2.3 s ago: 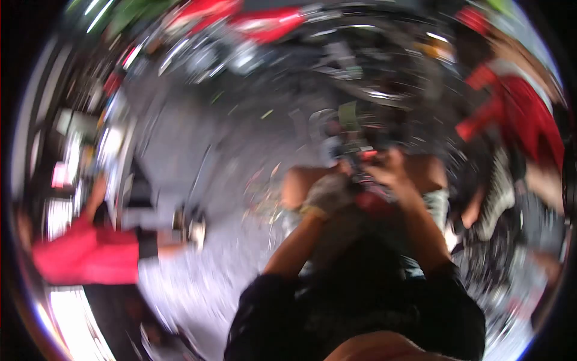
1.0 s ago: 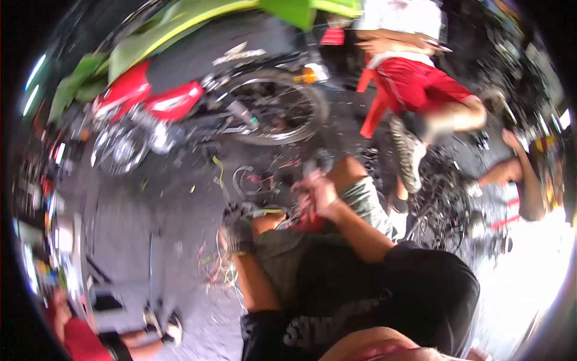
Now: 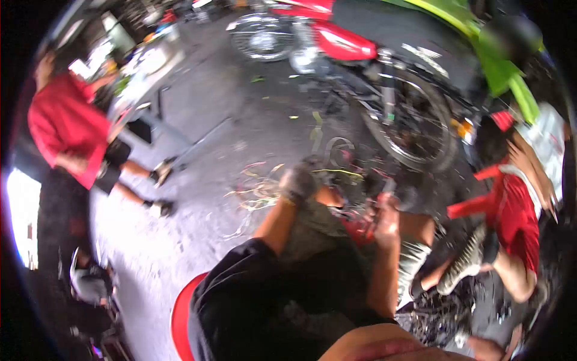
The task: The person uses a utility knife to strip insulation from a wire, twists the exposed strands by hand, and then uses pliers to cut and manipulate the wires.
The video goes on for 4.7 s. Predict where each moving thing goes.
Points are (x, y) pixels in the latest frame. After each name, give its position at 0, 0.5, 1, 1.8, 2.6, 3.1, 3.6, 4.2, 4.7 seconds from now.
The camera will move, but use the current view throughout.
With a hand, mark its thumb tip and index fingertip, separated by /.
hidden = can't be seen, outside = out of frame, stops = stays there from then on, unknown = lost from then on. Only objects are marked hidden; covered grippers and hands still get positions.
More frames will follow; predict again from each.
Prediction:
red utility knife: (385, 197) (389, 216) (400, 217) (374, 207) (372, 202) (373, 199) (371, 194) (357, 187) hidden
yellow-green wire: (335, 171) (324, 177) (318, 170) (332, 178) (346, 164) (351, 163) (350, 166) (354, 154) (319, 153)
left hand: (312, 182)/(311, 171) (308, 162)/(311, 161) (276, 153)/(304, 153) (321, 177)/(318, 161) (323, 165)/(330, 158) (331, 167)/(331, 156) (334, 173)/(332, 170) (330, 178)/(326, 172) (345, 199)/(343, 195)
right hand: (388, 195)/(377, 201) (424, 218)/(376, 190) (444, 220)/(399, 186) (389, 193)/(356, 204) (383, 189)/(364, 196) (371, 190)/(366, 192) (361, 193)/(359, 193) (363, 185)/(360, 188) (350, 187)/(351, 191)

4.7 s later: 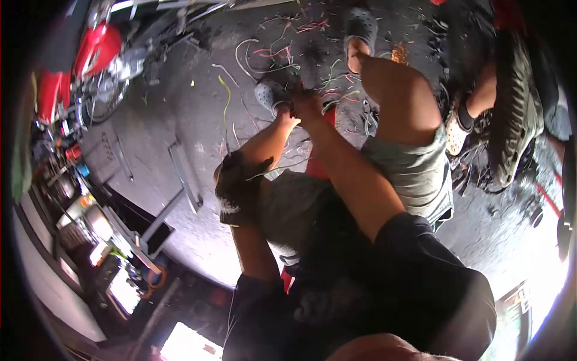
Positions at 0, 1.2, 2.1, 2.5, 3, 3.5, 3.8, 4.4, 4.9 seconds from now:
dark-handled pliers: (370, 117) (370, 117) (370, 117) (372, 118) (347, 96) (283, 103) (300, 137) (284, 138) (289, 146)
yellow-green wire: (225, 113) (254, 170) (230, 141) (263, 76) (238, 79) (186, 117) (225, 121) (266, 104) (266, 115)
left hand: (299, 109)/(294, 106) (224, 164)/(204, 151) (203, 107)/(203, 102) (266, 82)/(261, 74) (210, 107)/(209, 100) (206, 148)/(202, 128) (242, 173)/(231, 150) (272, 158)/(262, 134) (270, 140)/(265, 135)
right hand: (288, 97)/(295, 95) (203, 132)/(214, 127) (310, 61)/(317, 63) (371, 125)/(380, 118) (332, 167)/(333, 162) (288, 114)/(288, 106) (309, 149)/(297, 141) (291, 149)/(287, 134) (288, 149)/(287, 134)

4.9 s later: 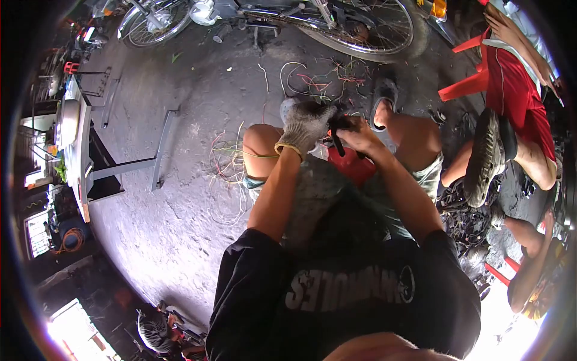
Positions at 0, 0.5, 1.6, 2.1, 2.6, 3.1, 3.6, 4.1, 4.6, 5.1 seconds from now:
dark-handled pliers: (336, 131) (337, 125) (331, 131) (344, 119) (339, 121) (337, 116) (333, 127) (333, 121) (333, 120) (341, 128)
yellow-green wire: (341, 97) (335, 85) (319, 74) (331, 82) (327, 80) (335, 86) (341, 105) (341, 91) stops
left hand: (335, 114)/(324, 113) (330, 108)/(323, 108) (301, 94)/(302, 86) (307, 102)/(308, 85) (310, 111)/(304, 89) (318, 103)/(317, 93) (321, 107)/(321, 96) (319, 103)/(316, 89) (319, 118)/(318, 99) (335, 116)/(337, 112)
right hand: (335, 132)/(334, 125) (335, 145)/(326, 121) (341, 148)/(330, 129) (333, 138)/(331, 117) (336, 129)/(338, 118) (334, 132)/(329, 114) (329, 135)/(324, 119) (341, 137)/(337, 120) (339, 132)/(335, 116) (340, 133)/(342, 120)

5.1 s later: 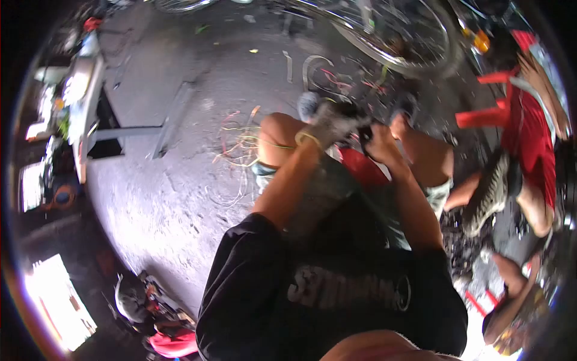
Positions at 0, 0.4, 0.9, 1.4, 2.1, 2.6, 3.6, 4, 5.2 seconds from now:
dark-handled pliers: (363, 134) (355, 132) (362, 132) (367, 134) (360, 118) (361, 122) (360, 110) (357, 114) (374, 113)
yellow-green wire: (371, 97) (354, 77) (353, 78) (362, 78) (348, 61) (363, 63) (367, 70) (367, 74) (400, 88)
left hand: (360, 121)/(363, 117) (346, 118)/(348, 109) (353, 120)/(352, 108) (365, 120)/(356, 113) (355, 107)/(356, 98) (366, 103)/(361, 98) (345, 91)/(342, 90) (343, 94)/(343, 98) (354, 100)/(344, 107)
right hand: (361, 138)/(365, 126) (357, 142)/(355, 133) (351, 139)/(350, 130) (351, 145)/(354, 131) (348, 129)/(355, 112) (347, 132)/(358, 115) (356, 135)/(353, 124) (350, 142)/(349, 124) (373, 134)/(383, 122)

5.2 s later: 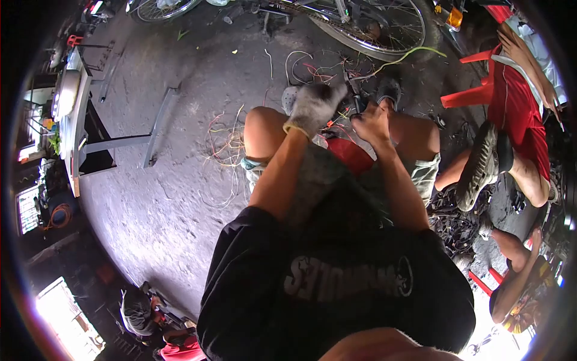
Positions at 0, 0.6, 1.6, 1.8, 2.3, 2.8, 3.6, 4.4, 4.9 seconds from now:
dark-handled pliers: (356, 97) (337, 109) (332, 123) (333, 121) (329, 123) (387, 96) hidden (378, 160) (381, 119)
yellow-green wire: (379, 70) (354, 92) (347, 111) (364, 104) (367, 103) (414, 93) hidden (203, 137) (166, 142)
left hand: (334, 87)/(326, 95) (325, 84)/(331, 80) (319, 91)/(317, 85) (319, 94)/(320, 86) (309, 89)/(306, 86) (276, 59)/(279, 62) (258, 52)/(252, 47) (67, 75)/(64, 73) (90, 84)/(92, 80)
right hand: (357, 118)/(366, 105) (342, 128)/(339, 116) (332, 145)/(328, 140) (333, 139)/(330, 129) (331, 135)/(337, 124) (377, 115)/(378, 106) (411, 83)/(399, 73) (375, 153)/(367, 133) (383, 102)/(384, 91)

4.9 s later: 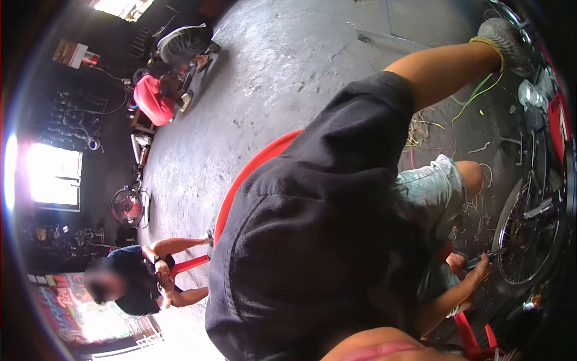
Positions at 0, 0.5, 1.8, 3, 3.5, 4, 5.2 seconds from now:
dark-handled pliers: (478, 261) (482, 260) (482, 255) hidden hidden (473, 248) (473, 248)
yellow-green wire: (476, 93) (525, 130) (513, 139) (486, 158) (515, 216) (499, 250) (485, 237)
right hand: (482, 260)/(486, 258) (477, 255)/(479, 257) (481, 248)/(478, 252) (502, 173)/(500, 170) (518, 225)/(514, 224) (530, 272)/(530, 266) (509, 262)/(509, 262)

